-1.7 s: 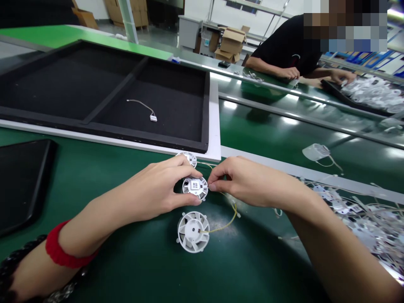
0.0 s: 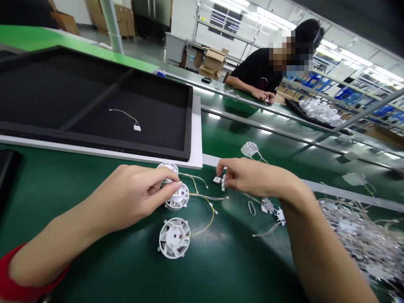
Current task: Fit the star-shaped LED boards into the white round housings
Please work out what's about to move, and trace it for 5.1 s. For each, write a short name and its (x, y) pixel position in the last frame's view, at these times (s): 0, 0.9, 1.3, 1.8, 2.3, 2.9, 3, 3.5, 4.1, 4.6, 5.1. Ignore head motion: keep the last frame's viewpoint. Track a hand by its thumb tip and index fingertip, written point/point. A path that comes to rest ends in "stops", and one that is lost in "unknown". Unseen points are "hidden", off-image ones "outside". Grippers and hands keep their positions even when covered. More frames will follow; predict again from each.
star-shaped LED board with wire: (223, 181) (178, 183) (177, 181) (171, 183) (167, 179) (169, 177) (169, 179) (187, 229) (177, 239) stops
left hand: (176, 184)/(175, 188) (183, 179)/(196, 167) (181, 184)/(193, 163) (178, 180)/(184, 169) (175, 176)/(179, 164) (177, 179)/(178, 167) (177, 182)/(179, 170) (176, 245)/(189, 209) (169, 237)/(182, 224) (170, 241)/(183, 222) (168, 258)/(185, 219)
right hand: (229, 182)/(220, 179) (192, 184)/(183, 175) (191, 182)/(187, 169) (180, 192)/(187, 200) (180, 175)/(189, 189) (175, 187)/(182, 193) (175, 187)/(185, 194) (189, 227)/(202, 248) (189, 230)/(197, 252) (189, 231)/(200, 253) (195, 234)/(192, 239)

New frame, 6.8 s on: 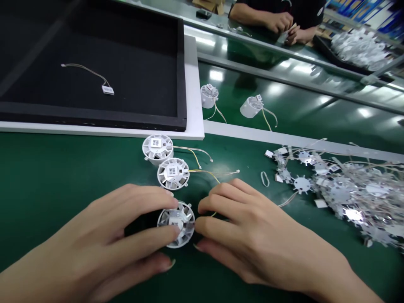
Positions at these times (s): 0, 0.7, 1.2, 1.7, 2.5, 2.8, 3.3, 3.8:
star-shaped LED board with wire: (177, 223) (173, 227) (134, 196) (130, 192) (131, 194) (127, 193) (130, 195) (130, 197)
white round housing: (176, 225) (172, 230) (134, 199) (131, 195) (131, 197) (128, 196) (130, 198) (130, 200)
white round housing: (158, 148) (158, 148) (149, 147) (156, 150) (157, 154) (157, 156) (159, 162) (158, 164)
right hand: (198, 240)/(198, 234) (177, 246)/(162, 209) (125, 232)/(124, 153) (139, 213)/(144, 168) (132, 231)/(130, 163) (132, 210)/(140, 174) (125, 228)/(135, 169) (127, 216)/(147, 183)

